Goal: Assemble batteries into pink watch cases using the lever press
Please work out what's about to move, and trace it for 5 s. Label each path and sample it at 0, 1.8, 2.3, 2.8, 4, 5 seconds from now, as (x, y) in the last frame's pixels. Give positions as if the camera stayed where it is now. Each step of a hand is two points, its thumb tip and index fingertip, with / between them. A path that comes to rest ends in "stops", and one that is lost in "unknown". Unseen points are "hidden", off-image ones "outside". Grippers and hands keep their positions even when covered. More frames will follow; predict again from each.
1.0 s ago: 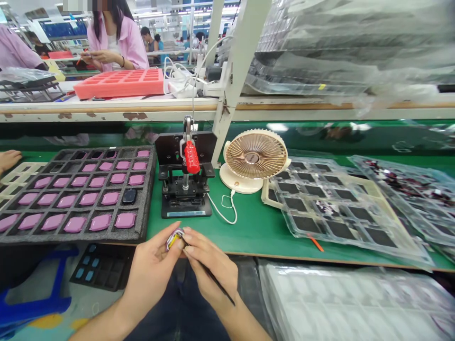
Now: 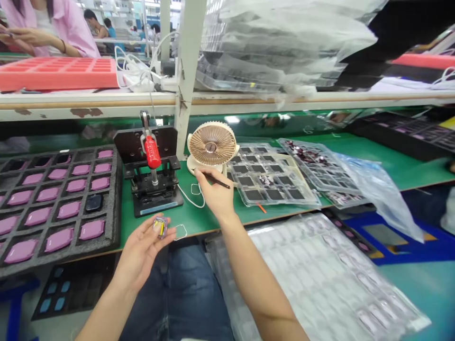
black tweezers: (215, 180) (275, 173) (278, 174) (297, 166) (184, 256) (343, 316)
pink watch case with battery: (160, 226) (170, 248) (179, 251) (188, 243) (172, 234) (193, 265)
thin white liner ring: (180, 231) (185, 185) stops
left hand: (160, 225)/(161, 217) (167, 243)/(168, 232) (176, 248)/(176, 236) (184, 235)/(184, 228) (171, 241)/(166, 226) (192, 258)/(191, 249)
right hand: (199, 172)/(197, 172) (266, 175)/(272, 177) (268, 178)/(273, 180) (277, 170)/(276, 175) (175, 249)/(180, 245) (330, 309)/(330, 327)

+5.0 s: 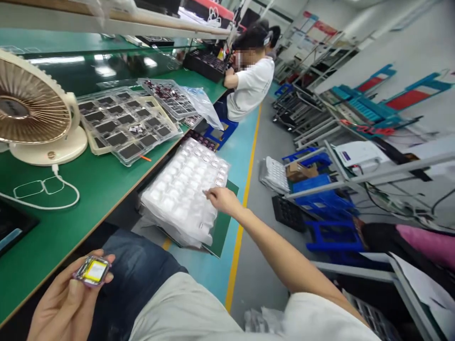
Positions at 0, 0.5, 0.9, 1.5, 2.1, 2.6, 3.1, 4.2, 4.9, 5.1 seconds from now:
black tweezers: (208, 192) (206, 224) (211, 221) (138, 224) (102, 299) (101, 303) (82, 318) outside outside outside
pink watch case with battery: (93, 271) (121, 259) (130, 258) (115, 276) (50, 309) (49, 307) (39, 303) outside outside outside
pink watch back cover: hidden hidden hidden (118, 247) (57, 299) (52, 302) (39, 300) outside outside outside
left hand: (82, 271)/(86, 255) (116, 256)/(116, 242) (130, 257)/(130, 241) (108, 278)/(119, 254) (56, 327)/(49, 288) (53, 327)/(43, 290) (35, 315)/(29, 289) outside outside outside
right hand: (203, 194)/(206, 202) (206, 228)/(204, 224) (207, 225)/(207, 221) (123, 250)/(128, 241) (80, 297)/(60, 305) (79, 296)/(57, 310) (69, 298)/(39, 304) outside outside outside

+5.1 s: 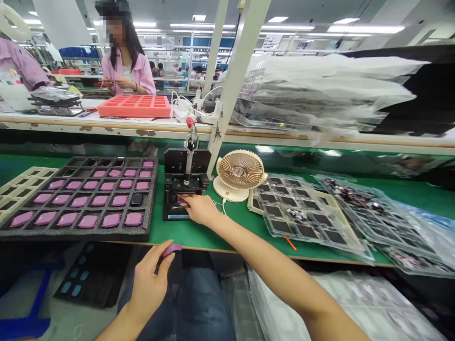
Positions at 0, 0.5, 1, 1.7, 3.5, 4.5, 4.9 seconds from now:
black tweezers: (205, 215) (223, 226) hidden hidden hidden (210, 266) (208, 263)
pink watch case with battery: (171, 250) (185, 200) hidden hidden hidden hidden hidden
pink watch back cover: (171, 249) (185, 200) hidden hidden hidden hidden hidden
closed pink watch case: (183, 201) (219, 217) (150, 189) hidden (136, 162) stops
pink watch case with battery: hidden hidden hidden hidden (121, 156) (180, 244) (179, 243)
left hand: (166, 255)/(171, 243) (178, 206)/(189, 199) (188, 210)/(191, 196) (187, 211)/(188, 198) (129, 154)/(124, 154) (187, 241)/(190, 240) (188, 242)/(191, 241)
right hand: (184, 205)/(177, 197) (219, 220)/(215, 210) (145, 193)/(147, 185) (114, 147)/(123, 145) unknown

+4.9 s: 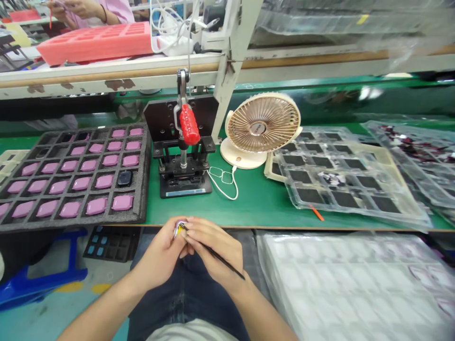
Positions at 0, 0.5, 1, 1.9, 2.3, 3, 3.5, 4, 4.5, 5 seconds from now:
black tweezers: (215, 254) (217, 258) (227, 250) (330, 193) (371, 171) (382, 156) (224, 239) (211, 237) (209, 248) (406, 326)
pink watch case with battery: (180, 228) (182, 232) (181, 228) (190, 235) (194, 236) (201, 234) (190, 222) (183, 224) (188, 231) (214, 261)
left hand: (190, 228)/(194, 223) (189, 229)/(197, 227) (180, 220)/(190, 220) (186, 225)/(192, 217) (190, 230)/(193, 222) (196, 225)/(197, 215) (180, 221)/(183, 213) (181, 228)/(176, 214) (184, 234)/(181, 219) (211, 257)/(210, 245)
right hand: (192, 241)/(186, 234) (192, 243)/(188, 238) (204, 239)/(204, 236) unknown

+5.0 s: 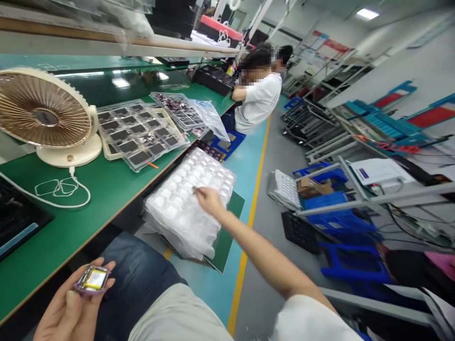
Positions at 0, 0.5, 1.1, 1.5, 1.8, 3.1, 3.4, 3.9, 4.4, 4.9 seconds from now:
black tweezers: (199, 191) (229, 185) (136, 234) (115, 248) (110, 285) hidden (90, 305) (71, 258) (61, 265) hidden
pink watch case with battery: (93, 279) (116, 271) (113, 274) (85, 297) (68, 294) (48, 299) (55, 307) (50, 295) (50, 301) (21, 260)
pink watch back cover: hidden hidden (113, 253) (89, 272) (73, 288) (49, 297) (55, 306) (50, 295) (50, 301) (20, 259)
left hand: (80, 284)/(85, 267) (108, 272)/(112, 257) (108, 271)/(114, 255) (78, 301)/(87, 275) (72, 307)/(60, 281) (39, 306)/(38, 289) (56, 308)/(53, 292) (65, 304)/(24, 287) (37, 318)/(53, 286) (10, 263)/(28, 246)
right hand: (191, 192)/(194, 199) (226, 190)/(229, 191) (115, 246)/(123, 250) (96, 267)/(101, 264) (90, 293)/(76, 288) (61, 304)/(61, 279) (67, 307)/(66, 303) (42, 286)/(74, 290) (31, 295)/(75, 293) unknown

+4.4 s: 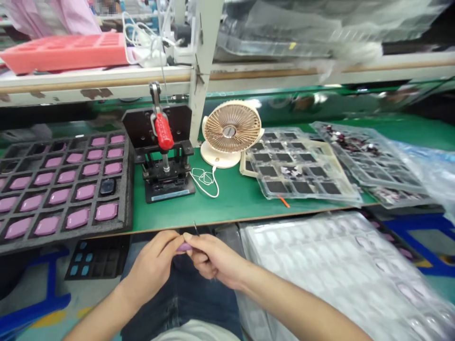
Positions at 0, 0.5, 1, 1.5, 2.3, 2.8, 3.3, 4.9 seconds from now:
black tweezers: (197, 230) (160, 173) (175, 200) (191, 195) hidden hidden hidden hidden
pink watch case with battery: hidden hidden (163, 179) (186, 183) hidden hidden (78, 145) (78, 145)
pink watch back cover: hidden hidden (163, 179) (186, 183) hidden hidden (78, 145) (78, 145)
pink watch case with battery: (184, 246) (179, 208) (158, 233) (164, 196) hidden hidden hidden hidden
pink watch back cover: (184, 246) (179, 207) (158, 232) (164, 196) hidden hidden hidden hidden
red-handled press lever: (164, 132) (161, 141) (147, 59) stops
left hand: (173, 248)/(189, 239) (176, 206)/(184, 203) (157, 231)/(161, 222) (156, 203)/(161, 191) unknown
right hand: (184, 234)/(194, 255) (156, 156)/(146, 130) (173, 180)/(169, 180) (195, 190)/(182, 178) (54, 170)/(57, 163) (68, 148)/(74, 142) outside/(51, 101) unknown

